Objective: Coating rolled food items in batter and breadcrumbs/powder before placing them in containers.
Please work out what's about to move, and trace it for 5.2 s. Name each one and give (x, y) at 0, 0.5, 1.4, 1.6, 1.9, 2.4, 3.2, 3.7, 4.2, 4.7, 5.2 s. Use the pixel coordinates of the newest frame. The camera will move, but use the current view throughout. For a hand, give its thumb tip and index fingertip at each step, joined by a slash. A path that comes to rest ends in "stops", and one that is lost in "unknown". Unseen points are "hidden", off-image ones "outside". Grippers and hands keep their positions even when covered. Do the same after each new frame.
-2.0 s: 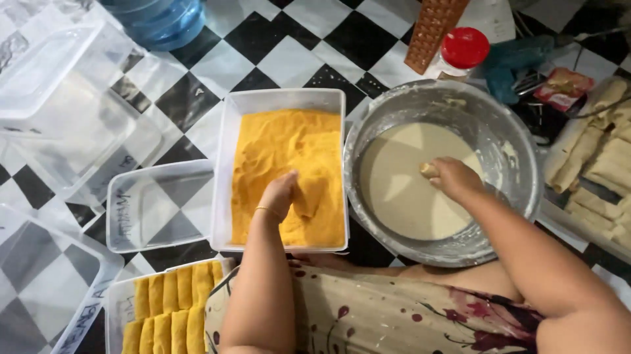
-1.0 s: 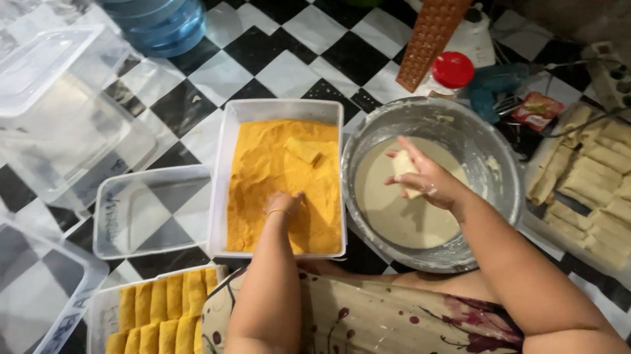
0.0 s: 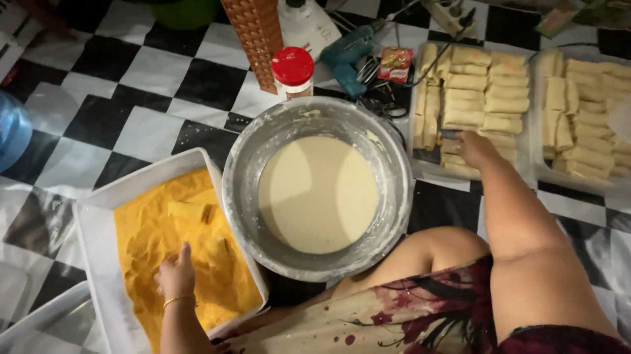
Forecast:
stuffed pastry roll: (223, 258) (223, 258) (213, 244) (184, 225) (167, 219) stops
stuffed pastry roll: (456, 147) (470, 140) (325, 185) (324, 179) (318, 187) (231, 257) (231, 257) (222, 254) (225, 247) (157, 253) (158, 260)
stuffed pastry roll: (456, 159) (456, 159) (456, 159) (456, 159) (456, 159) (456, 159) (447, 130) (444, 117) (331, 166) (324, 167) (265, 200)
left hand: (189, 248)/(180, 261) (214, 257)/(201, 241) (226, 236)/(224, 237) (182, 230)/(181, 226) (223, 238)/(205, 250) (218, 235)/(235, 242) (186, 242)/(199, 253) (234, 252)/(223, 251) (235, 254)/(224, 245) (179, 229)/(153, 228) (247, 239)/(230, 247)
right hand: (458, 150)/(457, 139) (473, 147)/(479, 141) (327, 186)/(325, 179) (316, 173)/(311, 176) (305, 179)/(306, 185) (240, 224)/(237, 219) (445, 128)/(458, 132) (448, 112)/(443, 115) (335, 175)/(332, 160) (317, 150)/(311, 158) (271, 213)/(262, 186)

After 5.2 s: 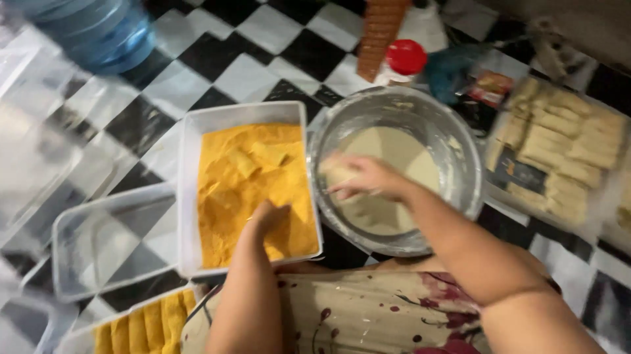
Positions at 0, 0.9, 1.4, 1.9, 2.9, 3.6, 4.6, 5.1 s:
stuffed pastry roll: (340, 173) (282, 207) (282, 207) (278, 210) (270, 195) (235, 182) stops
stuffed pastry roll: hidden (511, 194) (504, 193) (544, 177) (386, 181) (358, 167) (273, 195) (286, 191)
stuffed pastry roll: hidden hidden hidden (508, 189) (508, 189) (508, 189) (494, 184) (510, 185)
left hand: (295, 208)/(274, 211) (278, 197)/(268, 201) (267, 186)/(256, 194) (275, 203)/(268, 193) (281, 198)/(271, 193) (298, 204)/(277, 200) (266, 190)/(250, 202) (291, 193)/(272, 195)
right hand: (340, 187)/(335, 161) (513, 189)/(514, 182) (508, 195)/(510, 190) (557, 168)/(549, 165) (379, 179)/(377, 168) (354, 183)/(342, 146) (499, 193)/(504, 185) (508, 189)/(518, 188)

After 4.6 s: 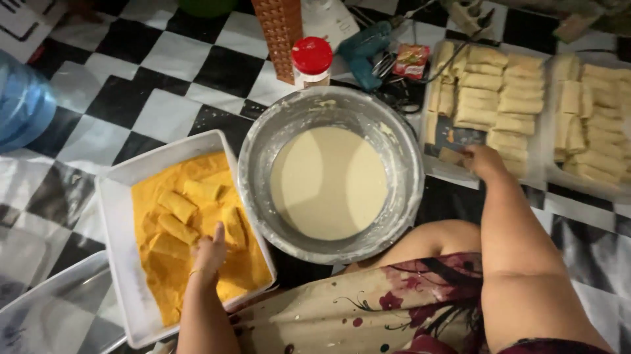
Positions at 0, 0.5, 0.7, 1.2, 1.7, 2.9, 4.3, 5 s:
stuffed pastry roll: (234, 226) (242, 221) (248, 217) (245, 222) (210, 205) stops
stuffed pastry roll: (453, 156) (469, 152) (477, 132) (352, 174) (362, 171) (250, 238) (248, 245) (243, 245)
left hand: (222, 224)/(213, 239) (245, 222)/(229, 228) (259, 234)/(243, 225) (260, 233)/(244, 227) (223, 215)/(206, 218) (246, 227)/(235, 234) (241, 228)/(235, 229) (247, 230)/(243, 231)
right hand: (460, 163)/(463, 154) (470, 156)/(478, 152) (479, 134)/(482, 133) (358, 182)/(354, 169) (354, 159)/(349, 162) (358, 184)/(354, 179) (341, 206)/(341, 203) (341, 224)/(338, 222)

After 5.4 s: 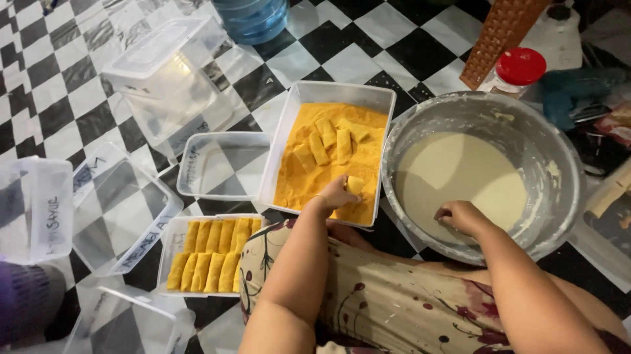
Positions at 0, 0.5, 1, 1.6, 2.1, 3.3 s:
stuffed pastry roll: (305, 158) (305, 158) (305, 158) (305, 158) (305, 157) (210, 219)
stuffed pastry roll: (354, 188) (314, 155) (227, 224) (234, 223) (222, 233) (222, 233)
left hand: (365, 200)/(358, 184) (316, 165)/(313, 146) (234, 233)/(229, 225) (246, 225)/(231, 219) (305, 152)/(303, 158) (212, 227)/(211, 212)
right hand: (441, 222)/(438, 219) (454, 207)/(453, 205) (466, 202)/(462, 198) (458, 204)/(456, 201) (457, 208)/(457, 206) (460, 204)/(460, 199)

